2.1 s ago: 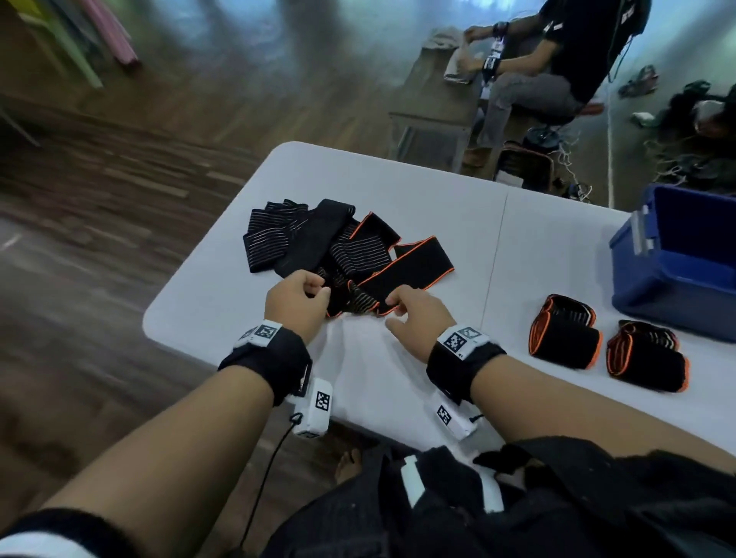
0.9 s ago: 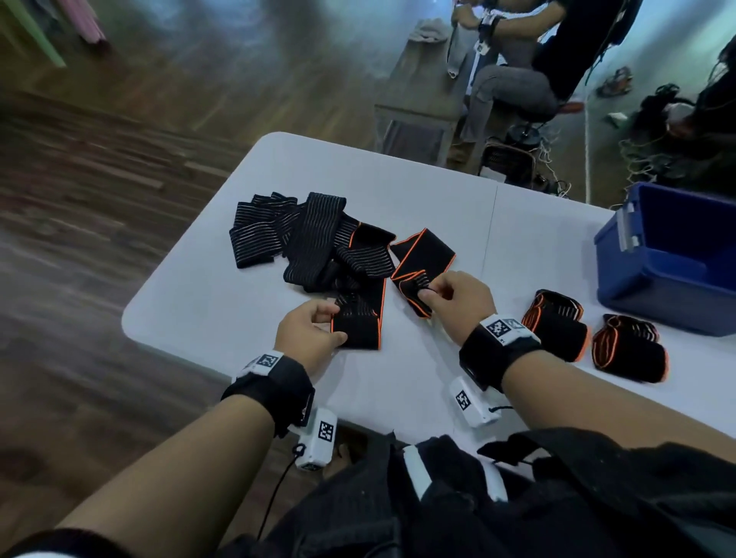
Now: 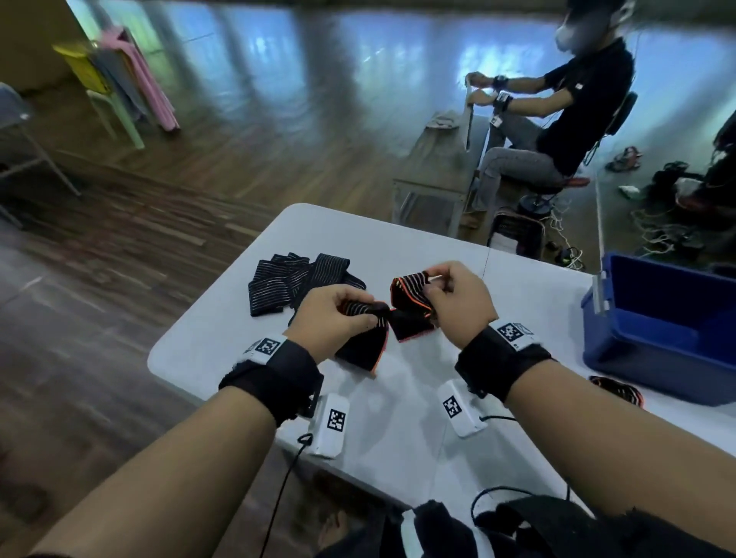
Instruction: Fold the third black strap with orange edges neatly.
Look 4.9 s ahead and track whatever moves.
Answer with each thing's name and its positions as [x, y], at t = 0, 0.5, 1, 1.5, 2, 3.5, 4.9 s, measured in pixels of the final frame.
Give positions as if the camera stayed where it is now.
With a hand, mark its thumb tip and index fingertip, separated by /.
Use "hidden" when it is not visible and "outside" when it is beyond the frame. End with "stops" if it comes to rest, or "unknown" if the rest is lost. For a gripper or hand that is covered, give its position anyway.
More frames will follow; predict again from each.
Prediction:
black strap with orange edges: [393, 319] [423, 264] [468, 253] [475, 219] [473, 262] [455, 265] [458, 373]
left hand: [375, 322]/[374, 305] [416, 189]/[424, 186] [454, 181]/[460, 158] [471, 171]/[480, 147] [451, 195]/[458, 180] [451, 228]/[459, 202] [415, 399]/[412, 407]
right hand: [428, 288]/[424, 280] [471, 205]/[463, 186] [481, 188]/[478, 171] [455, 218]/[488, 165] [513, 219]/[513, 213] [452, 311]/[464, 287] [474, 435]/[465, 435]

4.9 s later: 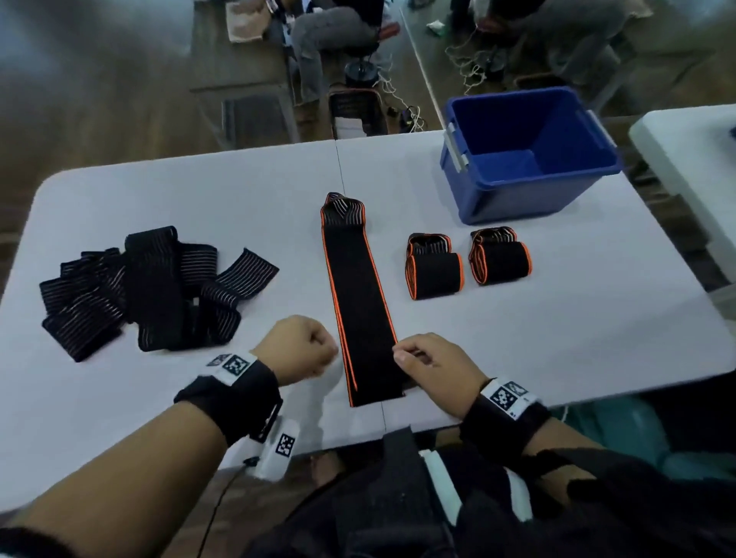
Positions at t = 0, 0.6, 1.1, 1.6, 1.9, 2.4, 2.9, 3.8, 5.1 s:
black strap with orange edges: [360, 301] [357, 301] [355, 301] [355, 298] [354, 294] [353, 290] [351, 286] [351, 287] [352, 293]
left hand: [330, 349]/[332, 358] [338, 388]/[347, 361] [362, 417]/[354, 383] [355, 410]/[353, 399] [357, 386]/[352, 358] [351, 360]/[345, 337] [349, 356]/[355, 354] [359, 378]/[351, 347] [357, 336]/[341, 356]
right hand: [400, 352]/[392, 356] [419, 372]/[392, 357] [392, 408]/[381, 376] [394, 395]/[388, 385] [387, 381]/[381, 371] [382, 357]/[365, 331] [390, 351]/[374, 336] [386, 373]/[373, 344] [385, 326]/[384, 315]

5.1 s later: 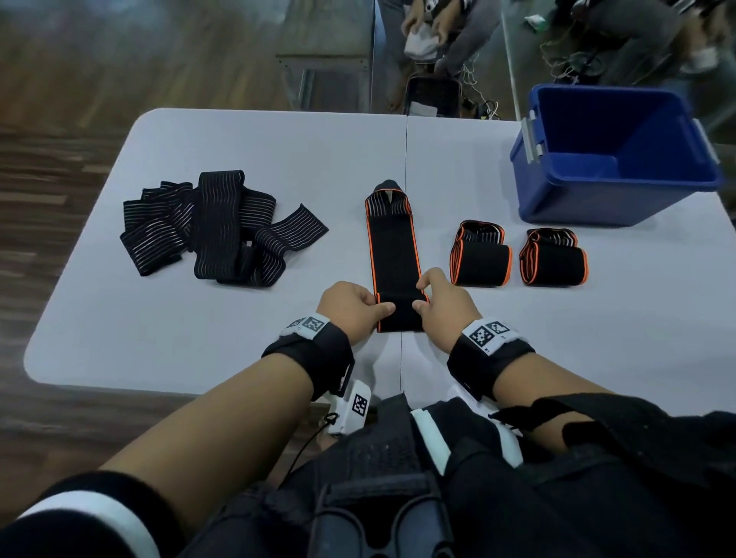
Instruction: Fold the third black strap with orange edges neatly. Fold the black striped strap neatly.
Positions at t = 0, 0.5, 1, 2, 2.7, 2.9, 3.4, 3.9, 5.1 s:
black strap with orange edges: [396, 262] [400, 267] [396, 269] [401, 273] [405, 294] [406, 298] [441, 334] [567, 341] [586, 303]
left hand: [391, 304]/[372, 320] [381, 310]/[383, 311] [387, 332]/[386, 297] [371, 302]/[383, 280] [390, 299]/[374, 322] [387, 305]/[377, 294] [413, 328]/[407, 337] [549, 349]/[540, 339] [264, 291]/[258, 272]
right hand: [421, 301]/[422, 290] [408, 335]/[416, 307] [408, 321]/[411, 308] [421, 321]/[419, 281] [424, 296]/[434, 323] [425, 303]/[440, 318] [457, 341]/[469, 340] [585, 353]/[600, 342] [353, 279]/[364, 283]

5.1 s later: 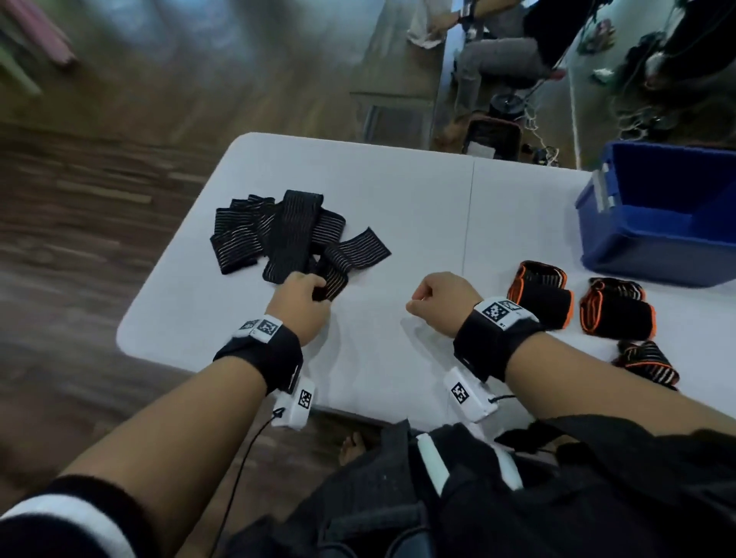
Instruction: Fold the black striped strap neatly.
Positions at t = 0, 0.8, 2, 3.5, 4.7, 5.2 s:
black striped strap: [308, 245] [311, 265] [337, 283] [368, 251] [380, 252] [409, 177]
left hand: [326, 303]/[322, 285] [294, 288]/[295, 272] [295, 252]/[307, 235] [324, 146]/[341, 139] [361, 156]/[348, 136] outside
right hand: [412, 303]/[421, 308] [351, 261]/[359, 250] [388, 256]/[364, 234] [414, 162]/[408, 133] [410, 181]/[419, 137] [424, 64]/outside

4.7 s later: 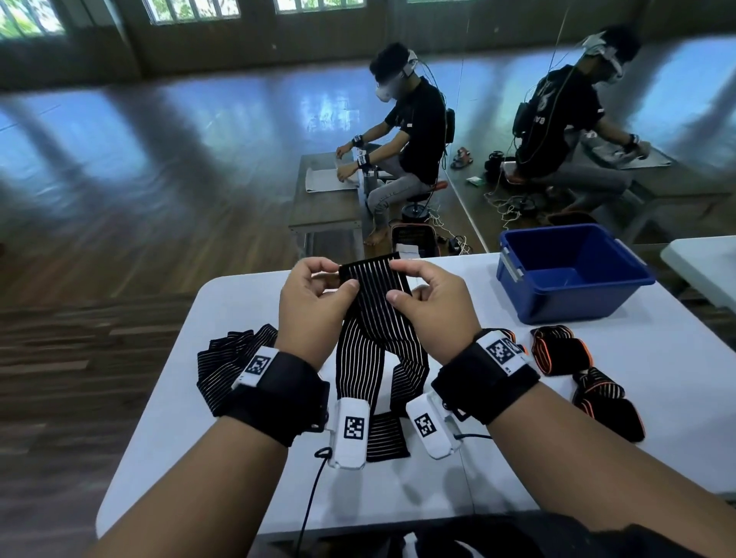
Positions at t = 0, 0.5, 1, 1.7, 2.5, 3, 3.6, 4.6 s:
black striped strap: [374, 351] [386, 287] [379, 247] [389, 257] [387, 292] [401, 365] [400, 381] [397, 374]
left hand: [351, 283]/[339, 271] [346, 188]/[348, 174] [353, 157]/[345, 129] [373, 178]/[381, 161] [372, 206]/[369, 183] [372, 275]/[375, 262] [382, 302]/[383, 288] [399, 463]/[396, 442]
right hand: [391, 292]/[389, 262] [389, 224]/[394, 190] [398, 224]/[406, 189] [398, 231]/[403, 212] [394, 409]/[380, 385] [423, 477]/[424, 447] [428, 508]/[432, 474] [447, 484]/[435, 443]

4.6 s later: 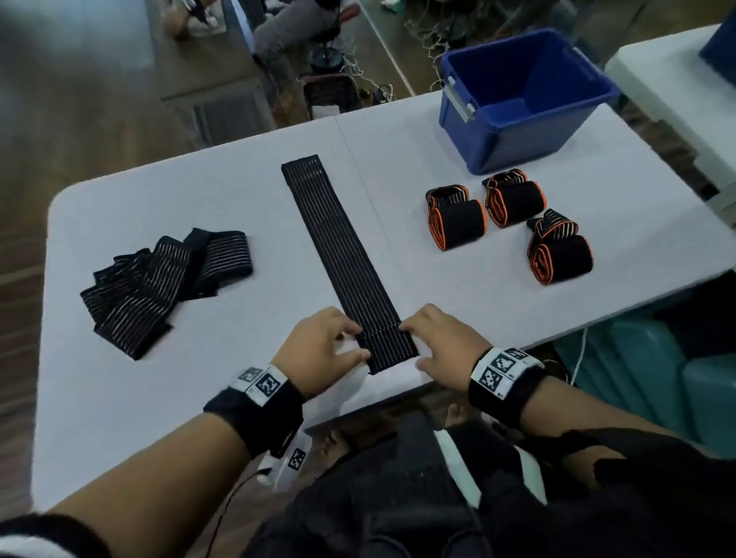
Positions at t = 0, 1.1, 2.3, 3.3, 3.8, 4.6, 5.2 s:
left hand: [367, 354]/[360, 334] [369, 345]/[364, 342] [362, 336]/[359, 331] [353, 348]/[352, 300] [349, 315]/[331, 314] [348, 320]/[342, 299] [356, 312]/[338, 339]
right hand: [418, 358]/[400, 324] [397, 321]/[396, 320] [383, 325]/[390, 322] [393, 328]/[379, 317] [386, 300]/[389, 286] [389, 299]/[389, 295] [389, 300]/[403, 311]

